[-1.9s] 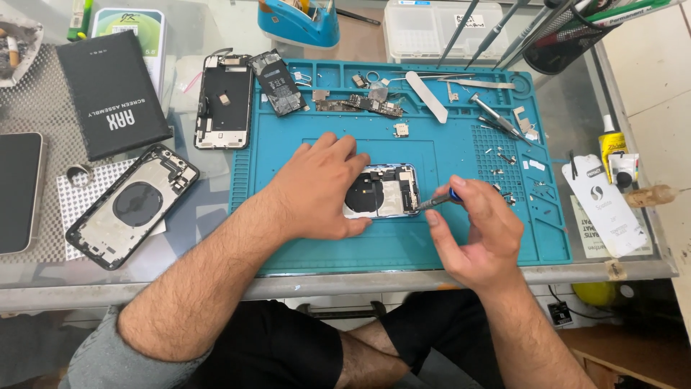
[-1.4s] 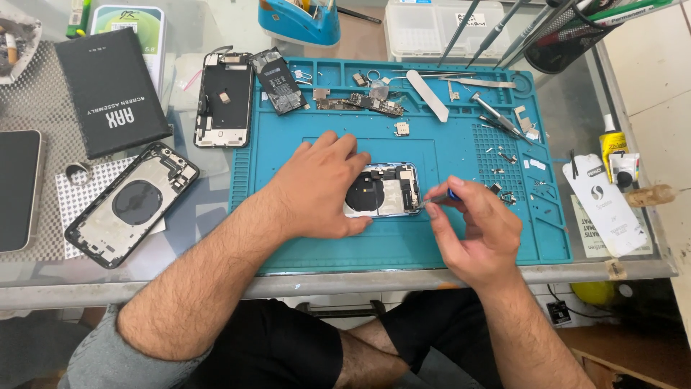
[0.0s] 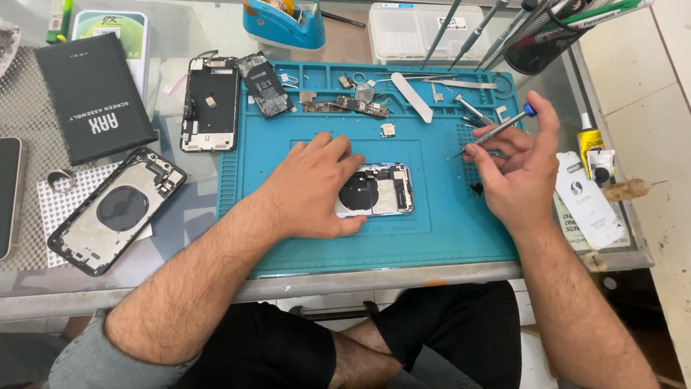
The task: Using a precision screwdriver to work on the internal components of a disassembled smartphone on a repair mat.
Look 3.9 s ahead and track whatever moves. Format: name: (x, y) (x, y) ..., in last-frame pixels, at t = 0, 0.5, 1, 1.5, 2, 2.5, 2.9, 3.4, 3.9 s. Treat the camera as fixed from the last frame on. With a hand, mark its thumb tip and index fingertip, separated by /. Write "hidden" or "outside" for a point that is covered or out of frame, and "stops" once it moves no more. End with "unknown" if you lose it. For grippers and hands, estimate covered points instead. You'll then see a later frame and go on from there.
precision screwdriver with blue cap: (497, 131) (488, 131) (488, 131) (507, 126) (505, 126) (503, 125) (502, 125) (500, 125) (462, 163)
right hand: (471, 149)/(526, 98) (467, 150)/(521, 97) (465, 150)/(519, 96) (484, 141)/(539, 95) (486, 140)/(538, 94) (483, 141)/(532, 94) (483, 139)/(532, 94) (484, 139)/(530, 94) (442, 182)/(493, 133)

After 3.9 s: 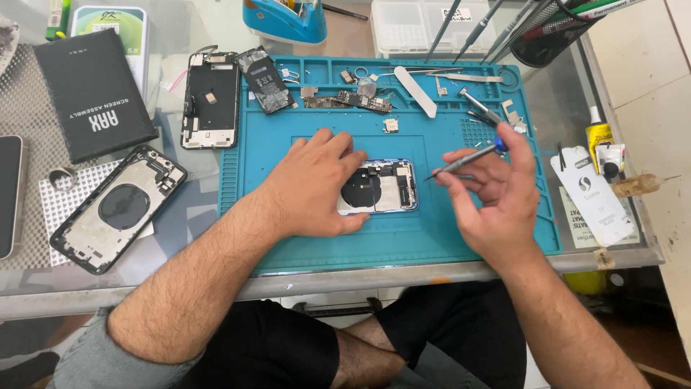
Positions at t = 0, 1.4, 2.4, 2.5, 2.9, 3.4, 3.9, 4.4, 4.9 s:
precision screwdriver with blue cap: (466, 160) (433, 177) (433, 175) (433, 175) (432, 175) (440, 173) (439, 176) (441, 178) (530, 121)
right hand: (446, 179)/(499, 129) (422, 187)/(445, 151) (426, 185)/(446, 148) (427, 185)/(448, 148) (428, 186)/(442, 149) (436, 185)/(454, 148) (428, 184)/(453, 151) (433, 186)/(454, 155) (497, 139)/(575, 87)

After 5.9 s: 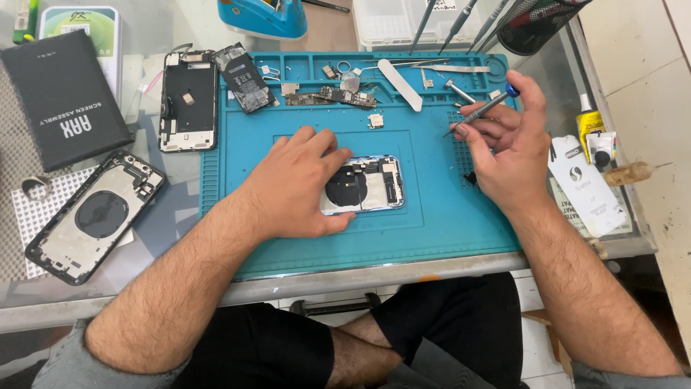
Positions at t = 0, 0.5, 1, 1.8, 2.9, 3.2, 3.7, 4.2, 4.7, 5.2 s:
precision screwdriver with blue cap: (482, 110) (489, 110) (499, 110) (502, 110) (503, 110) (502, 109) (506, 114) (451, 137) (442, 142) (442, 142)
right hand: (463, 129)/(508, 79) (469, 128)/(518, 78) (476, 127)/(531, 77) (479, 127)/(531, 82) (478, 126)/(532, 82) (479, 126)/(533, 82) (478, 133)/(536, 86) (432, 155)/(475, 102) (425, 160)/(465, 105) (424, 161)/(464, 107)

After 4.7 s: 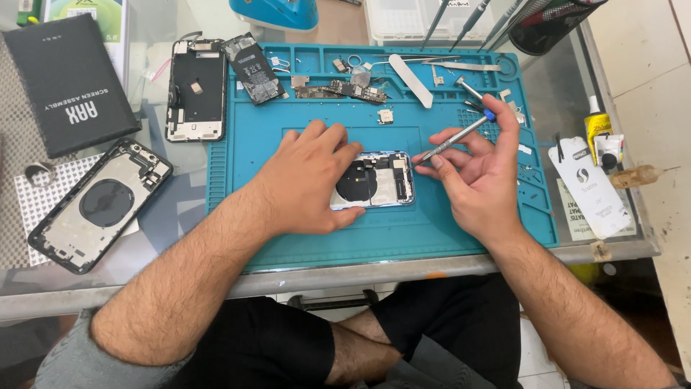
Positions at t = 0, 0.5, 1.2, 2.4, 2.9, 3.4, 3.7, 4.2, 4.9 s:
precision screwdriver with blue cap: (455, 138) (454, 139) (454, 138) (440, 154) (440, 154) (434, 154) stops
right hand: (436, 156)/(479, 102) (435, 158)/(478, 104) (435, 158)/(477, 104) (427, 170)/(460, 127) (428, 170)/(461, 128) (420, 169)/(447, 128) (414, 168)/(447, 128) (424, 160)/(428, 132) (421, 160)/(431, 133)

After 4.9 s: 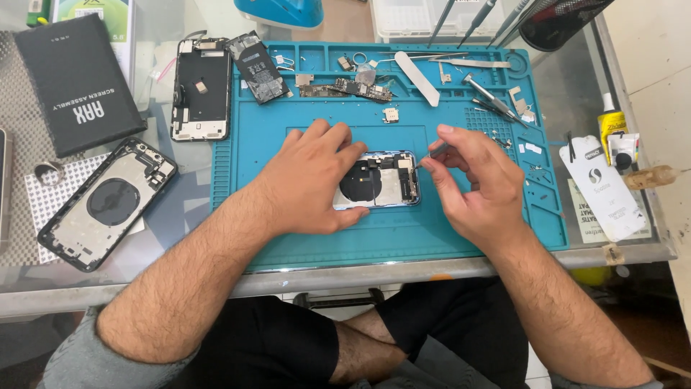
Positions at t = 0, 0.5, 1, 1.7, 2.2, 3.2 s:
precision screwdriver with blue cap: (437, 151) (534, 79) (499, 91) (504, 90) (520, 87) (516, 91)
right hand: (429, 159)/(439, 132) (504, 99)/(581, 30) (477, 108)/(525, 51) (480, 108)/(530, 54) (494, 104)/(547, 52) (491, 106)/(543, 56)

